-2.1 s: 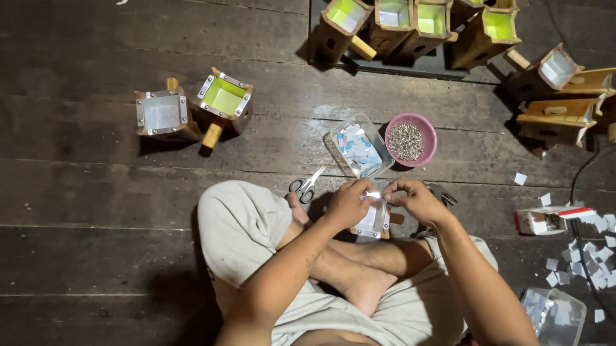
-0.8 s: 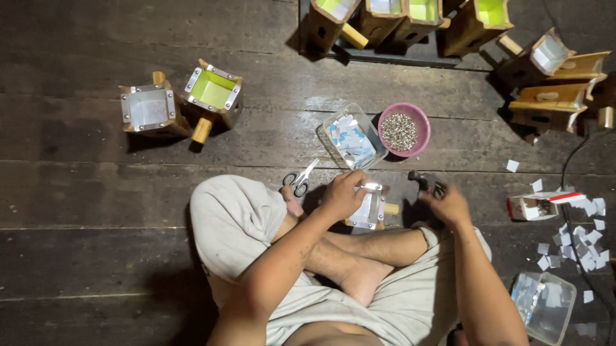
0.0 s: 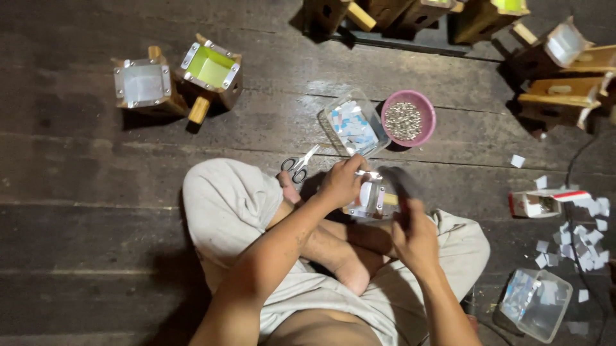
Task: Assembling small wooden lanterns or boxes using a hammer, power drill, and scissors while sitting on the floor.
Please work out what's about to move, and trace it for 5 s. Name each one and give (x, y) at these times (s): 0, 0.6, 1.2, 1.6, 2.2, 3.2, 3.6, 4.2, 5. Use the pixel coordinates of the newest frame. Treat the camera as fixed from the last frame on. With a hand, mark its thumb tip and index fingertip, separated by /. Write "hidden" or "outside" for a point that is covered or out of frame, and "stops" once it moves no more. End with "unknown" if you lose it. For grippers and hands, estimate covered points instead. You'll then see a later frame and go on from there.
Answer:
claw hammer with red and black handle: (401, 192) (398, 187) (426, 177) (430, 173) stops
right hand: (395, 218)/(407, 197) (395, 212)/(403, 190) (423, 184)/(430, 174) (395, 128)/(397, 121) (402, 122)/(409, 117) (404, 122)/(406, 117) (410, 156)/(414, 154) (376, 174)/(375, 171) (382, 166)/(397, 162)

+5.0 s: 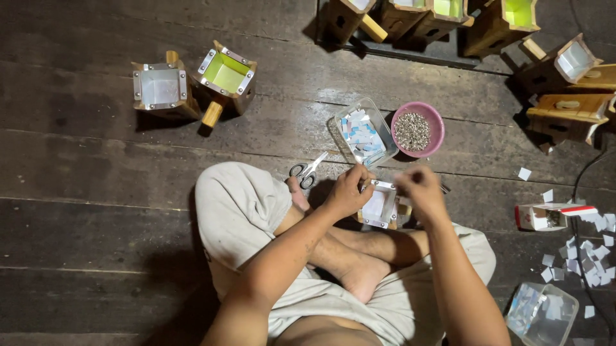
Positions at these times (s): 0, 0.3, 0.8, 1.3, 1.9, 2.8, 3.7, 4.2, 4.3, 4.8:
wooden box with white lining: (378, 206) (381, 205) (376, 204) (373, 204) (373, 199) (322, 176) (134, 191) (144, 186) (145, 178) (145, 178)
wooden box with green lining: (441, 19) (441, 19) (441, 19) (441, 19) (441, 19) (441, 19) outside (446, 93) (421, 145) (369, 192)
claw hammer with red and black handle: (442, 189) (433, 190) (400, 201) (401, 195) (454, 183) (447, 190) stops
left hand: (372, 188)/(364, 180) (373, 188)/(365, 181) (367, 186)/(361, 181) (364, 187)/(358, 180) (372, 187)/(370, 173) (306, 154)/(304, 140) (109, 208)/(97, 211) (123, 199)/(98, 204) (138, 186)/(110, 192) (352, 181)/(351, 158)
right hand: (391, 179)/(405, 176) (420, 209)/(430, 207) (391, 229)/(403, 208) (388, 226)/(399, 199) (439, 188)/(453, 177) (400, 165)/(400, 158) (424, 36)/(424, 19) (422, 120)/(428, 101) (397, 169)/(400, 155) (367, 196)/(371, 187)

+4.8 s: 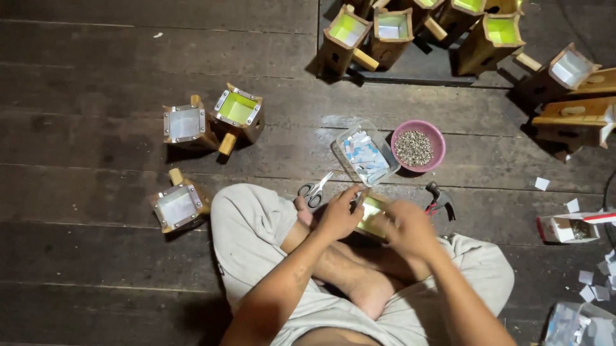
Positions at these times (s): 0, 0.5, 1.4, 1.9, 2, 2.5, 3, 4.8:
wooden box with green lining: (373, 216) (371, 218) (376, 212) (379, 212) (381, 211) (387, 214) stops
small silver metal strip: hidden hidden hidden hidden (399, 174) (387, 200) (385, 199) (391, 201)
left hand: (363, 208)/(362, 187) (362, 211)/(366, 193) (365, 209)/(367, 192) (369, 210)/(367, 186) (371, 206)/(367, 178) (380, 204)/(390, 190) (382, 204)/(389, 191) (390, 207)/(394, 192)
right hand: (380, 223)/(384, 214) (368, 171)/(367, 168) (368, 165)/(361, 163) (385, 167)/(389, 159) (396, 180)/(403, 174) (399, 201)/(407, 199) (394, 206)/(396, 200) unknown

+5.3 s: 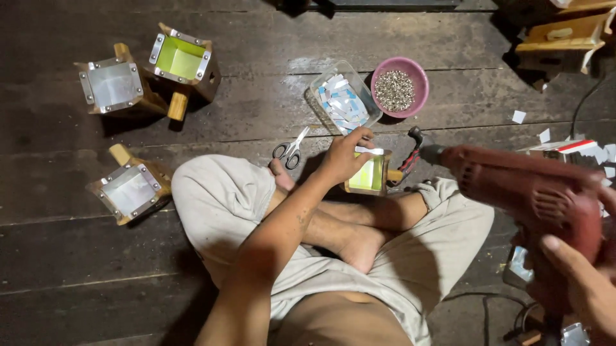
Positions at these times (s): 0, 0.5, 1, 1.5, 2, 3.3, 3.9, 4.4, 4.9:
red power drill: (534, 197) (452, 165) (446, 160) (439, 162) (428, 159) (415, 154) (411, 153) (407, 155) (558, 192)
left hand: (368, 158)/(369, 138) (367, 157)/(370, 141) (367, 157)/(370, 144) (367, 157)/(370, 144) (367, 156)/(369, 146) (369, 155)/(361, 136) (359, 135)/(364, 139) (356, 132)/(364, 142) (362, 154)/(358, 134)
right hand: (547, 246)/(565, 203) (490, 209)/(505, 142) (488, 207)/(502, 140) (475, 211)/(493, 148) (468, 207)/(485, 140) (462, 200)/(474, 136) (457, 197)/(469, 136) (451, 200)/(465, 136) (586, 248)/(555, 229)

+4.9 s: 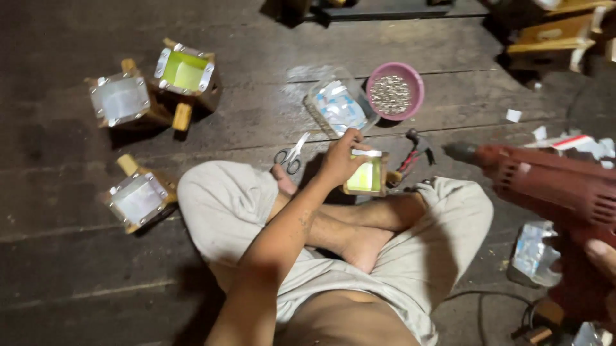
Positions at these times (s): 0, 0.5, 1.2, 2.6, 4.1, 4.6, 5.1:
claw hammer with red and black handle: (411, 157) (411, 157) (411, 157) (411, 157) (416, 145) (426, 144) (455, 162)
red power drill: (553, 192) (473, 293) hidden (484, 279) stops
right hand: (586, 247)/(554, 230) (481, 321)/(464, 302) (400, 106)/(394, 101) (394, 141)/(393, 138) (402, 149)/(408, 149) (410, 151)/(407, 154) (430, 193)/(447, 174)

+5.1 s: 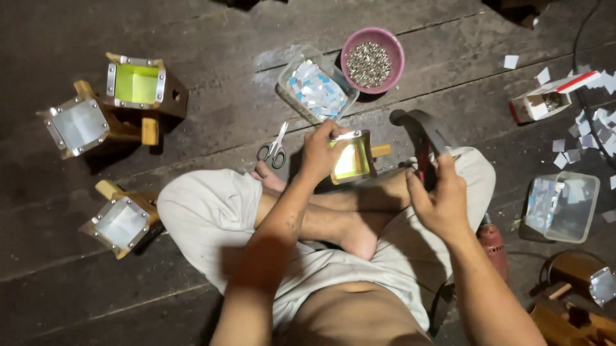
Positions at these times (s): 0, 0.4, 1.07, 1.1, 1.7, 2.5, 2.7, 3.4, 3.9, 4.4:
claw hammer with red and black handle: (424, 146) (381, 158) (409, 131) (414, 124) (399, 120) (399, 120) (399, 120) (399, 120) (399, 120) (412, 120)
left hand: (350, 143)/(336, 140) (345, 140)/(334, 138) (347, 145)/(334, 137) (347, 145)/(335, 136) (334, 141)/(329, 131) (332, 139)/(320, 137) stops
right hand: (408, 179)/(424, 156) (378, 186)/(388, 163) (399, 158)/(412, 131) (406, 150)/(421, 120) (373, 81)/(375, 72) (370, 75)/(373, 71) (369, 72)/(371, 66) (347, 134)/(346, 129) (344, 130)/(344, 130) (409, 143)/(420, 139)

